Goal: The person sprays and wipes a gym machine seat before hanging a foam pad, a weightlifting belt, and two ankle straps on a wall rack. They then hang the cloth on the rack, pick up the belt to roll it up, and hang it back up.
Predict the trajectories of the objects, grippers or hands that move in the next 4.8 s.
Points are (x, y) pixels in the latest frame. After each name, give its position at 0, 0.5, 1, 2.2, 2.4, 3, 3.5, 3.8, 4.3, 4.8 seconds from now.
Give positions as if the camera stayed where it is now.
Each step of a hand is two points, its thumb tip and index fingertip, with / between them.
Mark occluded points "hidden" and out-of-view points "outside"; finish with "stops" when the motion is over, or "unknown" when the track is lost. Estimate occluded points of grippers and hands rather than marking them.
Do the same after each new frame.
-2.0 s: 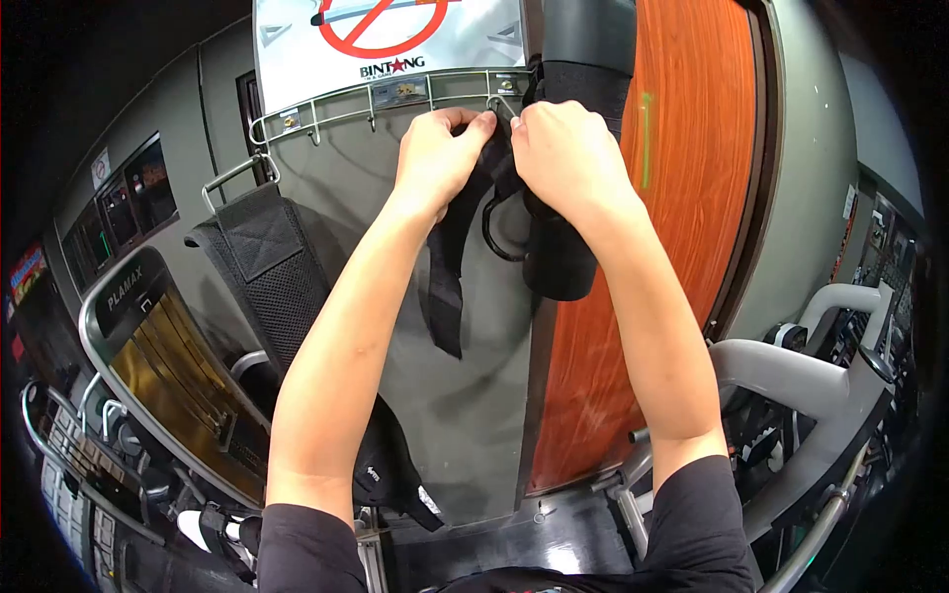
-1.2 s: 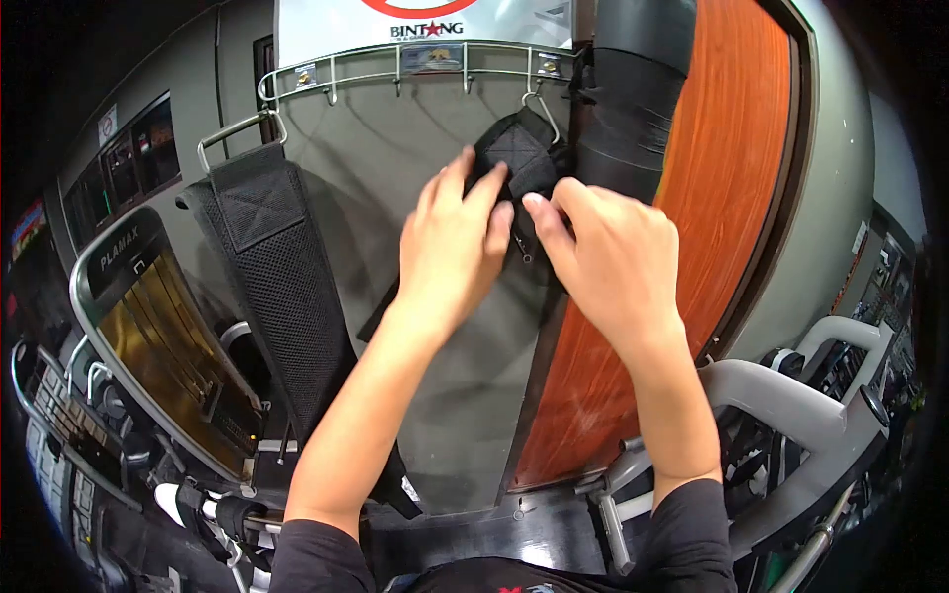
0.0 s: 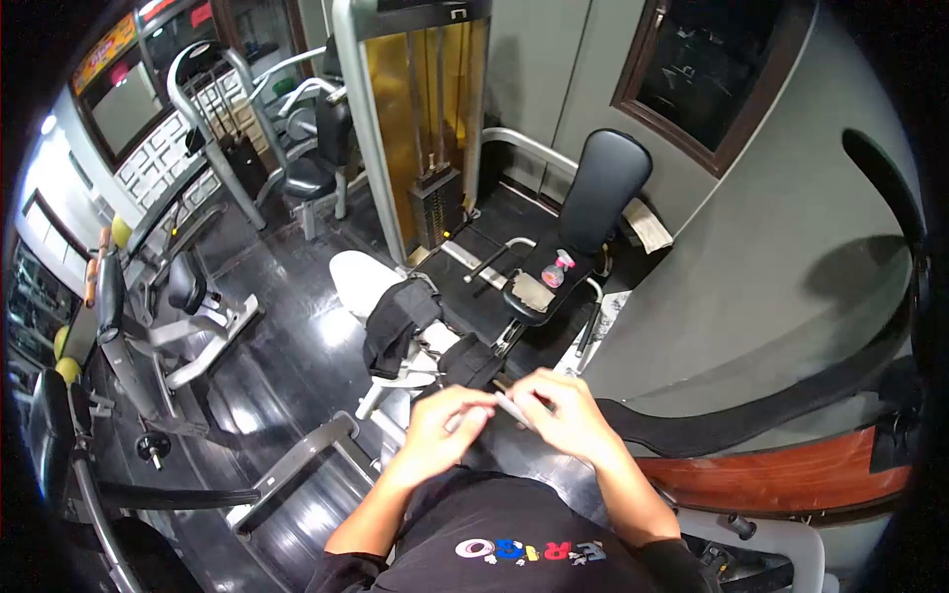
black strap with metal ring: (403, 314) (415, 302) (409, 300) (536, 414) (604, 426) (877, 468) hidden hidden hidden hidden
left hand: (485, 411)/(490, 401) (413, 306)/(396, 278) (411, 308)/(396, 286) (458, 334)/(482, 288) (638, 431)/(646, 368) unknown
right hand: (518, 398)/(514, 394) (440, 293)/(445, 286) (428, 278)/(431, 269) (601, 345)/(603, 332) (676, 412)/(689, 396) unknown

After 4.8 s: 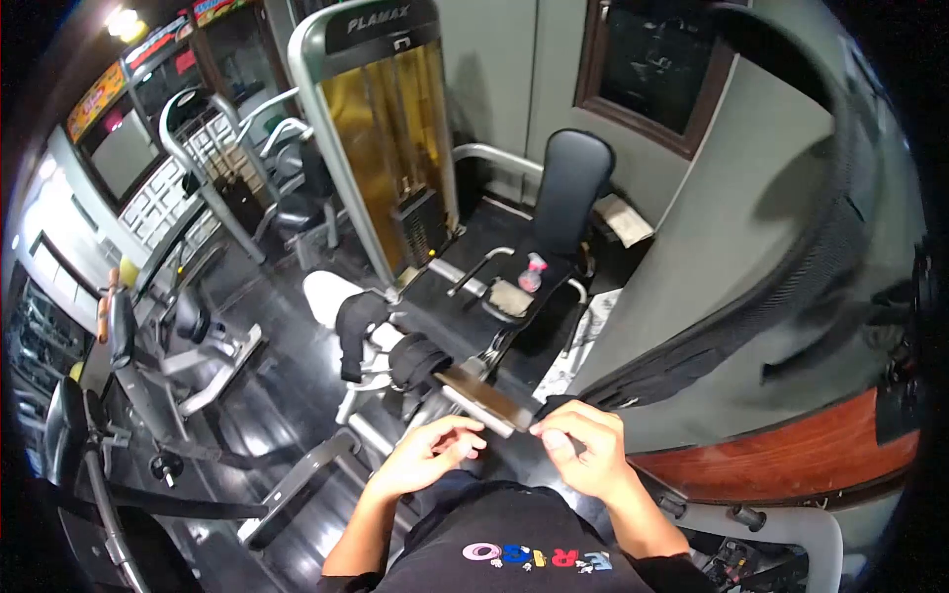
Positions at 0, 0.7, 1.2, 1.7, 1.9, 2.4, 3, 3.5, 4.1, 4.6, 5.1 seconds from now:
black strap with metal ring: (357, 319) (355, 307) (351, 305) (358, 316) (382, 334) (499, 410) (717, 517) hidden (915, 317) stops
left hand: (469, 446)/(479, 429) (353, 318)/(347, 296) (340, 309)/(345, 299) (333, 304)/(349, 305) (339, 303)/(348, 302) (357, 273)/(360, 265) (749, 495)/(767, 477) unknown
right hand: (542, 431)/(537, 427) (377, 295)/(385, 294) (381, 289)/(386, 286) (387, 261)/(387, 258) (409, 246)/(413, 245) (588, 341)/(599, 334) (769, 478)/(782, 479) unknown

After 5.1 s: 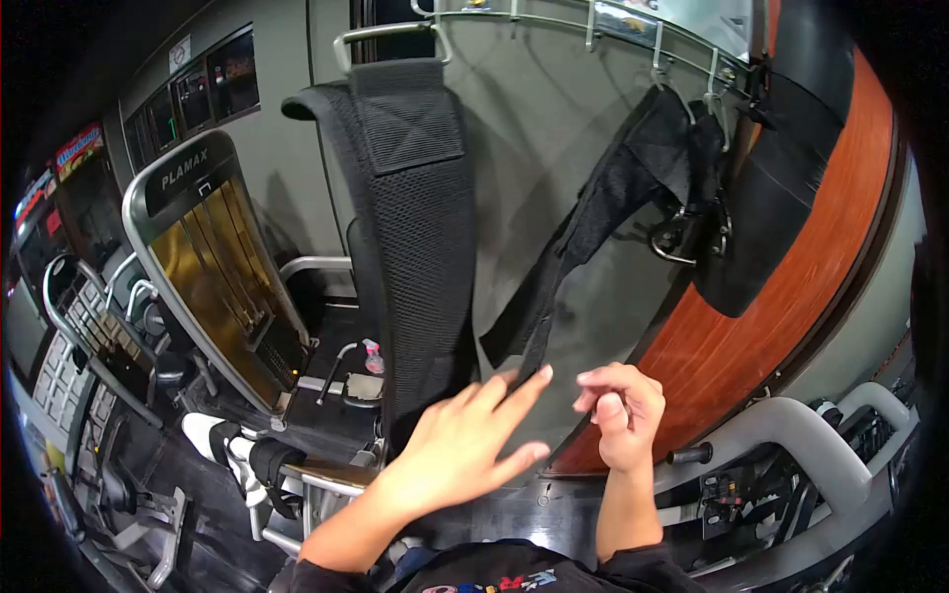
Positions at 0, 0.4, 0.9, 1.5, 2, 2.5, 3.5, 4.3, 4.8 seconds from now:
black strap with metal ring: (225, 440) (225, 440) (224, 434) (237, 437) (216, 436) (228, 453) (673, 198) (626, 159) (626, 159)
left hand: (542, 453)/(544, 369) (319, 532)/(342, 509) (209, 440)/(205, 431) (225, 419)/(220, 423) (199, 422)/(201, 422) (205, 435)/(210, 418) (710, 130)/(691, 91) (589, 285)/(622, 202) (367, 499)/(377, 505)
right hand: (597, 399)/(577, 381) (367, 549)/(358, 528) (241, 481)/(243, 482) (289, 460)/(291, 462) (263, 459)/(267, 460) (221, 444)/(239, 441) (737, 150)/(727, 190) (742, 189)/(746, 218) (436, 535)/(428, 527)

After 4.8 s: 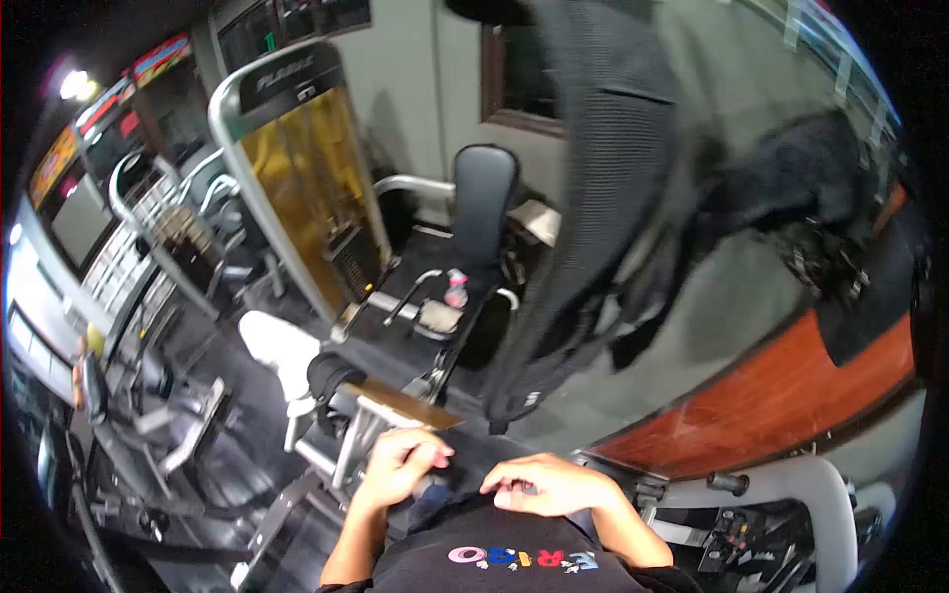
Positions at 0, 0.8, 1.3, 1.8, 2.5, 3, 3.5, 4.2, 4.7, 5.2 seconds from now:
black padded ankle strap: (335, 378) (331, 378) (324, 379) (367, 362) (414, 383) (622, 446) (826, 213) (761, 170) (772, 180) (772, 180)
left hand: (437, 448)/(444, 455) (312, 395)/(312, 392) (297, 381)/(303, 391) (301, 367)/(310, 370) (388, 348)/(393, 334) (744, 327)/(720, 283) unknown
right hand: (497, 502)/(488, 489) (335, 397)/(320, 373) (334, 395)/(323, 375) (373, 342)/(366, 328) (437, 391)/(432, 349) (715, 386)/(747, 339) unknown

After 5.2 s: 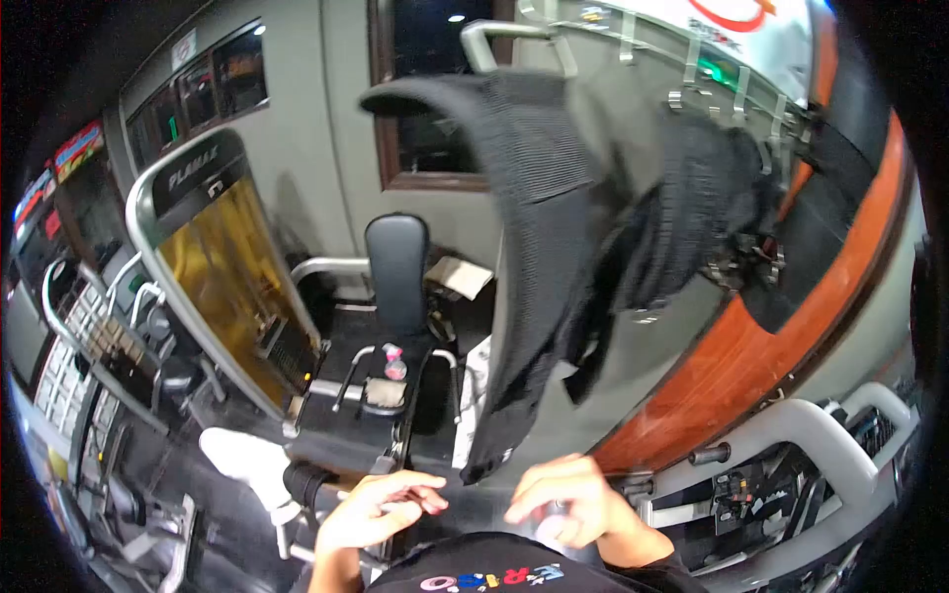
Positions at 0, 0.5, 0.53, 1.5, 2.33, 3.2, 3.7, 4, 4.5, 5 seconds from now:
black padded ankle strap: (308, 483) (308, 483) (308, 483) (320, 491) (582, 501) (668, 213) (679, 202) stops
left hand: (422, 514)/(440, 484) (329, 515)/(331, 506) (323, 514)/(325, 506) (313, 511)/(307, 511) (593, 477)/(602, 445) (682, 116)/(669, 86) (670, 302)/(682, 209) (655, 301)/(651, 211) (643, 332)/(631, 239) (487, 537)/(509, 494)
right hand: (525, 531)/(513, 514) (321, 511)/(319, 510) (314, 505)/(313, 504) (334, 491)/(303, 467) (598, 465)/(606, 433) (713, 128)/(731, 116) (678, 311)/(710, 261) (680, 299)/(703, 254) (656, 303)/(680, 265) (552, 491)/(551, 483)

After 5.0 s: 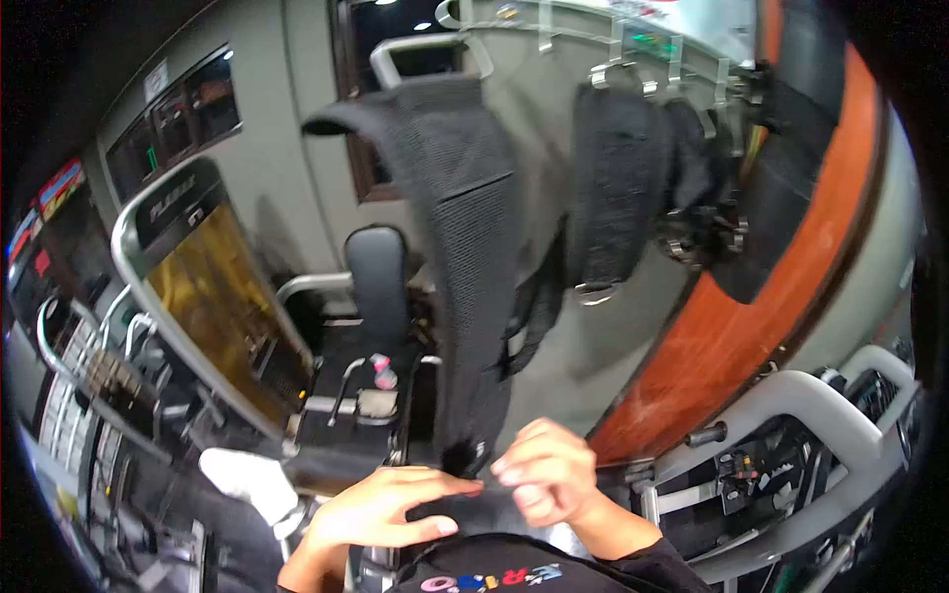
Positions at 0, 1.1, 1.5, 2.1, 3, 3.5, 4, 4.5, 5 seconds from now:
white cloth with gray trim: (255, 482) (239, 483) (234, 484) (223, 466) (338, 520) (562, 415) (572, 265) (551, 283) (551, 283)
left hand: (456, 530)/(476, 487) (288, 528)/(287, 521) (290, 518)/(280, 501) (270, 498)/(258, 485) (352, 503)/(353, 487) (520, 516)/(516, 339) (526, 383)/(529, 262) (477, 458)/(478, 406) (352, 511)/(356, 503)
right hand: (509, 481)/(505, 473) (292, 505)/(273, 492) (260, 476)/(261, 471) (179, 427)/(183, 425) (377, 415)/(374, 415) (602, 92)/(598, 116) (559, 38)/(575, 72) (559, 156)/(572, 123) (327, 507)/(320, 499)

